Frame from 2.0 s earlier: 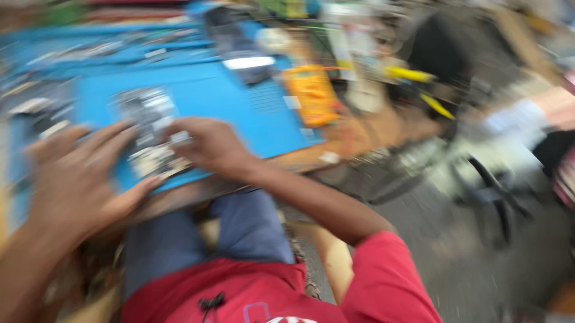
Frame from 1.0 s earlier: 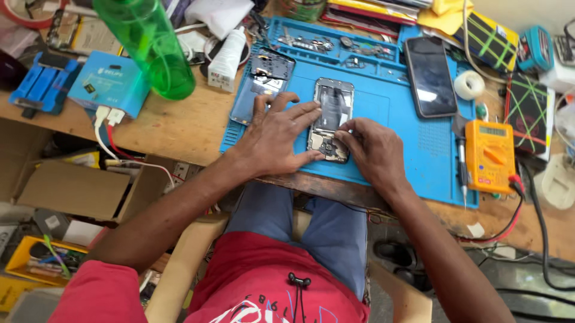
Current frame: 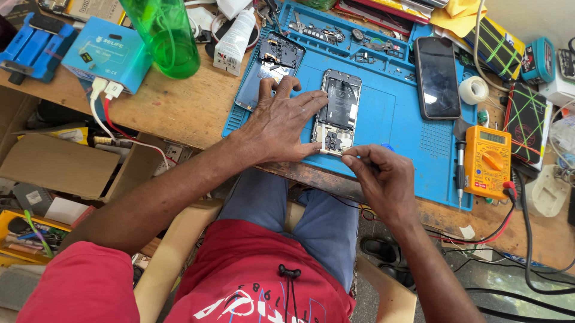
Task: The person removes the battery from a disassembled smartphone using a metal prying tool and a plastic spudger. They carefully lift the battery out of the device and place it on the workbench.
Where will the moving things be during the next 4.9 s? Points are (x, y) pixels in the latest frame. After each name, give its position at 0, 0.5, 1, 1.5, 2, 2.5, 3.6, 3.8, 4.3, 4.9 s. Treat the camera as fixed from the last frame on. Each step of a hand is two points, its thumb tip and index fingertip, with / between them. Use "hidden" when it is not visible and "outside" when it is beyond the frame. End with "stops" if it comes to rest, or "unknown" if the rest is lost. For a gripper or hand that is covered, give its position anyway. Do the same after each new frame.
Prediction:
thin metal prying tool: (340, 153) (344, 194) (347, 244) (349, 287) (347, 148) (347, 129) (344, 125) (345, 125) (344, 125) (334, 125)
white stretchy adhesive strip: (323, 141) (324, 163) (324, 189) (325, 215) (325, 137) (323, 124) (323, 121) (323, 120) (323, 119) (324, 124)
left hand: (318, 152)/(323, 97) (321, 153)/(321, 98) (322, 151)/(323, 98) (323, 150)/(324, 97) (318, 151)/(335, 105) (324, 126)/(319, 118) (317, 117)/(321, 114) (319, 121)/(322, 113) (317, 120)/(321, 114) (323, 149)/(324, 97)
right hand: (346, 157)/(349, 154) (353, 199)/(354, 194) (355, 250)/(359, 238) (353, 289)/(367, 274) (350, 155)/(355, 150) (351, 137)/(354, 127) (352, 131)/(356, 127) (352, 129)/(357, 126) (351, 130)/(356, 126) (341, 134)/(340, 123)

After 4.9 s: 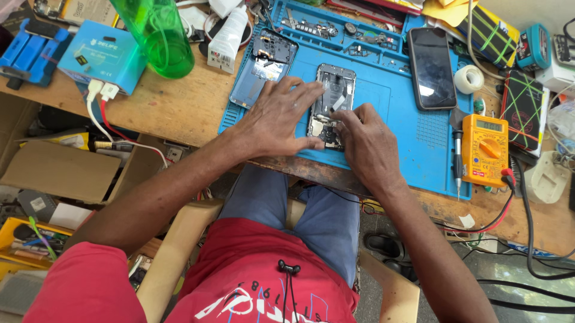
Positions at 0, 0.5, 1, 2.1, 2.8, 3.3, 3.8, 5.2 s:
thin metal prying tool: (331, 119) (328, 148) (360, 149) (370, 176) (331, 118) (334, 117) (338, 117) (331, 122)
white stretchy adhesive strip: (321, 118) (314, 149) (315, 126) (219, 152) hidden hidden hidden hidden
left hand: (320, 143)/(319, 91) (319, 150)/(316, 92) (325, 138)/(328, 119) (208, 167)/(205, 156) (209, 133)/(204, 116) (279, 125)/(286, 111) (304, 102)/(330, 87) (330, 84)/(327, 79)
right hand: (337, 128)/(336, 117) (332, 151)/(332, 144) (366, 154)/(364, 143) (389, 194)/(382, 177) (342, 128)/(336, 119) (347, 127)/(341, 119) (346, 125)/(343, 115) (347, 133)/(338, 122)

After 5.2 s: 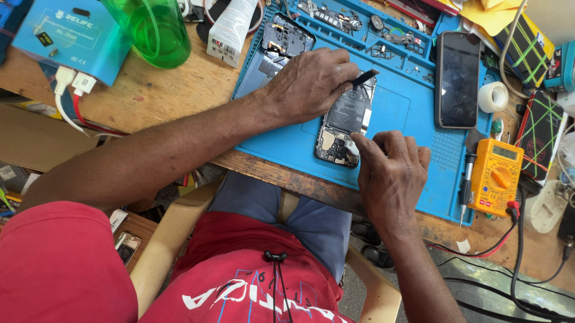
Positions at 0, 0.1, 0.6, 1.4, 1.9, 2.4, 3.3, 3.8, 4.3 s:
thin metal prying tool: (347, 134) (346, 133) (341, 132) (342, 131) (340, 132) (340, 131) (345, 134) (325, 169) (324, 169)
left hand: (351, 87)/(349, 80) (351, 88)/(350, 81) (318, 139)/(324, 118) (322, 127)/(325, 124) (323, 130)/(326, 120) (328, 127)/(325, 127) (325, 128)/(326, 114) (321, 128)/(322, 120) (313, 137)/(317, 125)
right hand: (364, 149)/(355, 137) (362, 148)/(354, 134) (357, 151)/(349, 135) (356, 141)/(350, 131) (359, 146)/(348, 134) (354, 142)/(348, 133) (358, 147)/(353, 136) (338, 177)/(339, 164) (336, 176)/(337, 160)

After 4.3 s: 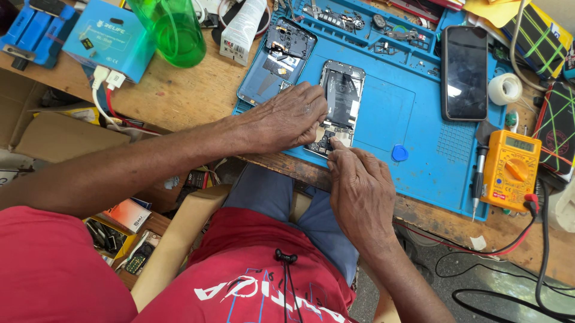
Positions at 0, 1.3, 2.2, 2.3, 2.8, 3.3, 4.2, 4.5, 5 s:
thin metal prying tool: (322, 155) (327, 132) (332, 128) (331, 130) (331, 148) (332, 174) (334, 215) (366, 307) (344, 225)
white stretchy adhesive strip: hidden (313, 130) (320, 125) (320, 127) (320, 142) (324, 166) (322, 147) hidden hidden
left hand: (313, 128)/(316, 117) (308, 158)/(319, 104) (314, 155)/(320, 95) (314, 156)/(319, 94) (315, 155)/(319, 90) (315, 155)/(320, 90) (315, 156)/(319, 92) (313, 156)/(318, 93) (317, 130)/(330, 117)
right hand: (333, 161)/(334, 147) (322, 126)/(327, 123) (326, 128)/(331, 127) (327, 131)/(330, 128) (332, 142)/(331, 137) (336, 159)/(333, 154) (337, 175)/(342, 178) (345, 267)/(363, 278) (326, 217)/(326, 208)

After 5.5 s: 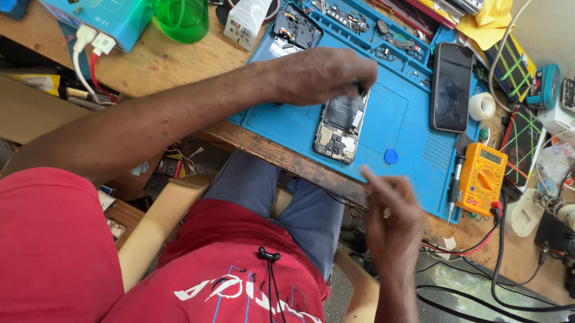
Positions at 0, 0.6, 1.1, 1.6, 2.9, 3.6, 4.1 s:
thin metal prying tool: (382, 199) (345, 126) (344, 126) (364, 132) (367, 136) (366, 126) (366, 131)
left hand: (354, 96)/(362, 87) (333, 99)/(351, 80) (309, 144)/(346, 81) (319, 141)/(358, 101) (334, 135)/(339, 116) (330, 136)/(341, 113) (332, 135)/(343, 113)
right hand: (371, 190)/(364, 165) (355, 134)/(352, 129) (352, 135)/(350, 129) (372, 140)/(372, 136) (365, 140)/(370, 123) (371, 132)/(372, 125) (368, 136)/(369, 128)

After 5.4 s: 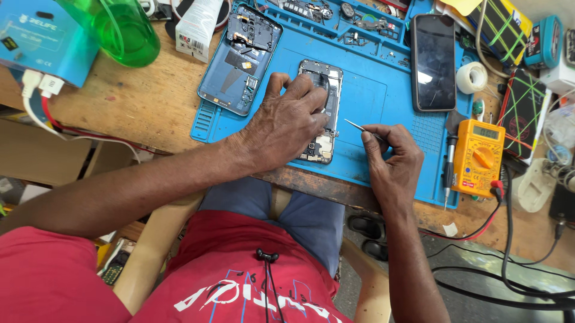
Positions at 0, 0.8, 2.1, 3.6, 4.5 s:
thin metal prying tool: (361, 127) (345, 127) (356, 111) (345, 92) (345, 94)
left hand: (315, 128)/(319, 123) (316, 129)/(323, 114) (312, 117)/(317, 120) (325, 121)/(328, 119) (322, 122)/(326, 116)
right hand: (364, 135)/(366, 128) (349, 132)/(348, 127) (366, 121)/(359, 109) (352, 102)/(350, 103) (352, 102)/(352, 103)

